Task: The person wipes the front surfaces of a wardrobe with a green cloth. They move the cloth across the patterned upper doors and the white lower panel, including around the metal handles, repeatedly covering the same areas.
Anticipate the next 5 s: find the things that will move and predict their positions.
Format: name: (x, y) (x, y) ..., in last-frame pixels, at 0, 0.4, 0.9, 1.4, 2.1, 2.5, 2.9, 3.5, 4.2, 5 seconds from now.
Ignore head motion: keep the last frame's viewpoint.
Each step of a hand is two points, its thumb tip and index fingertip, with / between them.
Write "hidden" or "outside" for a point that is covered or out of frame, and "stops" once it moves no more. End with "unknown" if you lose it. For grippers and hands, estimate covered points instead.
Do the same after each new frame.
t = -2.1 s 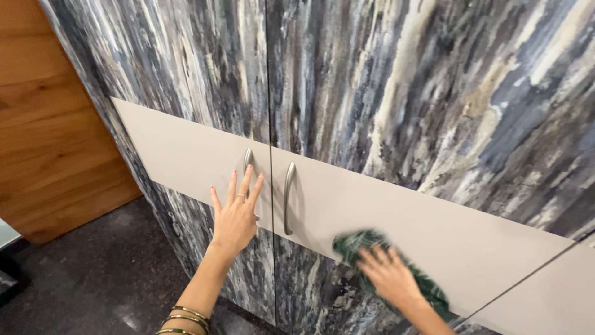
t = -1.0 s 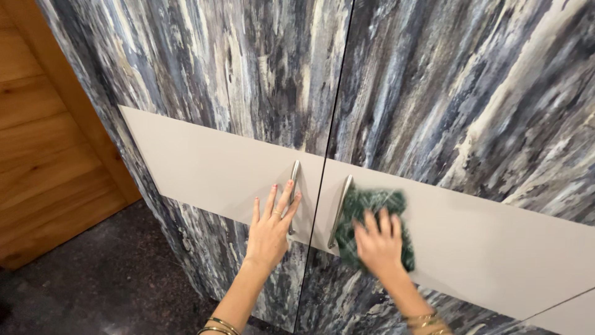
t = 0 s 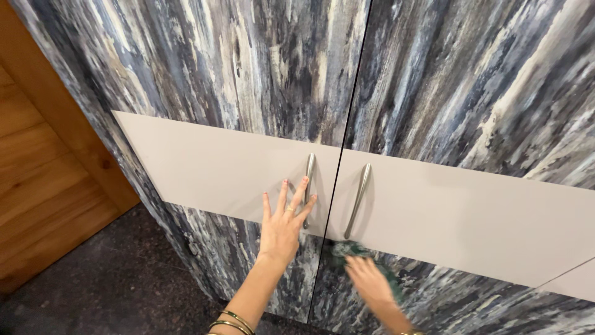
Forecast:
green checked cloth: (361, 265) (407, 185) (514, 194) (541, 268) (362, 244) (350, 136) outside outside hidden hidden
left hand: (288, 227)/(313, 195) (299, 232)/(314, 197) (357, 237)/(379, 202) (413, 270)/(433, 230) (288, 313)/(292, 259) (164, 221)/(171, 165) outside outside unknown
right hand: (360, 278)/(347, 261) (381, 197)/(389, 173) (473, 192)/(514, 165) (510, 280)/(517, 266) (362, 270)/(347, 251) (369, 147)/(366, 99) outside unknown

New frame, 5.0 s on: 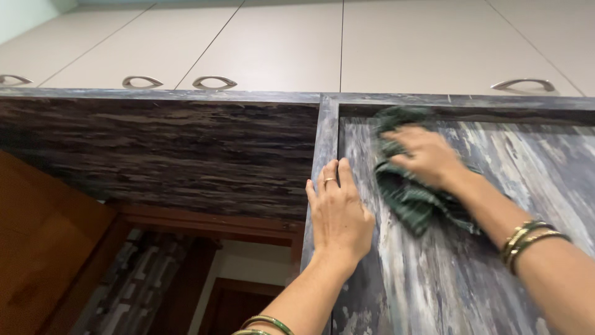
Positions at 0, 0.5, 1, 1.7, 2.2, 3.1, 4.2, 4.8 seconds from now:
green checked cloth: (416, 175) (385, 164) outside (484, 211) outside outside (406, 224) (414, 239)
left hand: (354, 204)/(340, 162) (358, 201)/(344, 164) (356, 200)/(340, 167) (395, 207)/(368, 178) (557, 264)/(509, 204) (550, 299)/(493, 211) (401, 307)/(335, 221) (394, 290)/(347, 224)
right hand: (391, 161)/(387, 133) (349, 151)/(357, 127) (564, 175)/(577, 148) (451, 201)/(448, 164) outside outside (365, 210)/(362, 174) (376, 229)/(368, 191)

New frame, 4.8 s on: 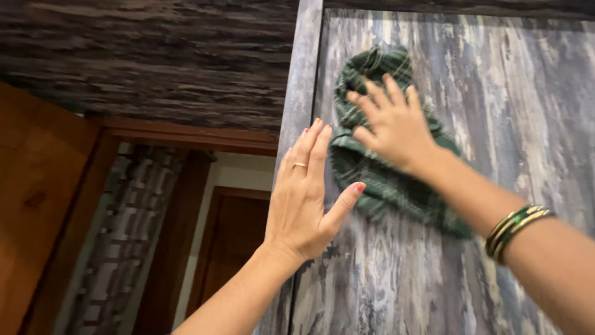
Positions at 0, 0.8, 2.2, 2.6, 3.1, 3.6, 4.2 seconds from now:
green checked cloth: (390, 144) (447, 188) outside outside (590, 324) (465, 258) (381, 210)
left hand: (360, 185)/(323, 128) (390, 223)/(367, 151) (565, 304)/(544, 229) (568, 303)/(548, 228) (399, 247)/(370, 196) (300, 288)/(282, 242) (297, 321)/(282, 270)
right hand: (355, 135)/(351, 97) (418, 163)/(433, 127) outside outside outside/(498, 286) (418, 280)/(399, 223) (336, 215)/(333, 171)

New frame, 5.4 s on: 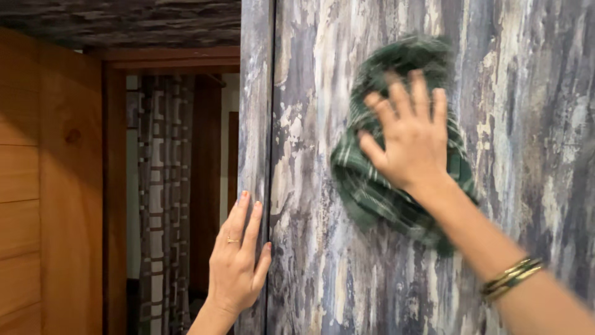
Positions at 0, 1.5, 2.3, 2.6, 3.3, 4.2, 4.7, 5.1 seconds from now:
green checked cloth: (404, 149) outside outside (581, 282) (495, 243) (348, 219) (339, 250) outside
left hand: (267, 244)/(257, 202) (443, 267)/(429, 217) (438, 268)/(426, 219) (442, 271)/(429, 219) (273, 287)/(254, 252) (263, 298)/(248, 264) (258, 323)/(248, 282) (240, 304)/(220, 284)
right hand: (354, 138)/(361, 96) (546, 285)/(577, 250) outside/(577, 298) (529, 257)/(558, 223) (453, 221)/(476, 189) (327, 207)/(297, 181) (314, 240)/(286, 205) outside/(273, 310)

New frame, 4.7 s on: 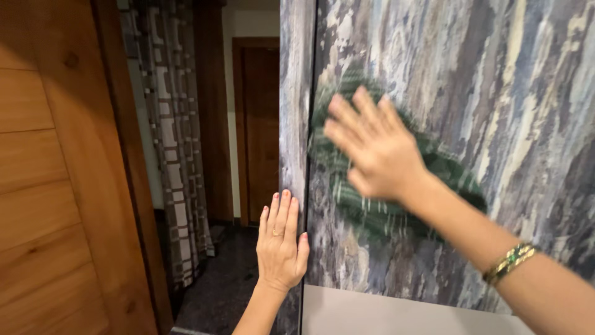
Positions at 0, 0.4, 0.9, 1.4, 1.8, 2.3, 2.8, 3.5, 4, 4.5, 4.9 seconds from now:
green checked cloth: (386, 167) (378, 250) (396, 161) (384, 300) (362, 256) (569, 246) (537, 274) outside outside (478, 308) (384, 278)
left hand: (302, 234)/(292, 199) (286, 218)/(266, 200) (273, 198)/(271, 204) (271, 260)/(268, 251) (314, 251)/(314, 231) (317, 268)/(321, 237) (464, 277)/(473, 242) (478, 334)/(484, 260) (478, 332)/(481, 267) (421, 319)/(406, 255) outside/(285, 267)
right hand: (358, 159)/(332, 122) (349, 253)/(318, 223) (362, 158)/(343, 121) (356, 305)/(322, 294) (337, 245)/(318, 216) (580, 225)/outside (500, 272)/(497, 231) outside/(584, 303) outside/(564, 325) (428, 314)/(413, 284) (347, 296)/(323, 260)

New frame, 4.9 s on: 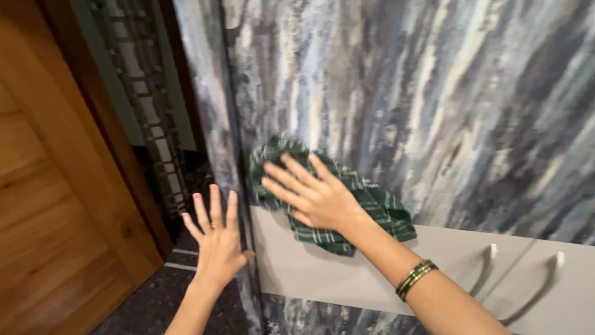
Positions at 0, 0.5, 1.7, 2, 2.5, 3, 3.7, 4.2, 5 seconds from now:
green checked cloth: (327, 197) (318, 279) (403, 248) (406, 245) (423, 304) (433, 289) (517, 280) (518, 285) (494, 289)
left hand: (254, 253)/(231, 190) (253, 263)/(242, 202) (250, 263)/(242, 203) (250, 265)/(237, 205) (359, 269)/(380, 224) (408, 271)/(458, 229) (397, 248)/(452, 226) stops
right hand: (292, 214)/(264, 180) (292, 282)/(264, 273) (381, 242)/(407, 208) (376, 243)/(394, 208) (402, 307)/(428, 278) (414, 283)/(431, 257) (493, 278)/(503, 248) (495, 279)/(496, 249) (476, 296)/(479, 271)

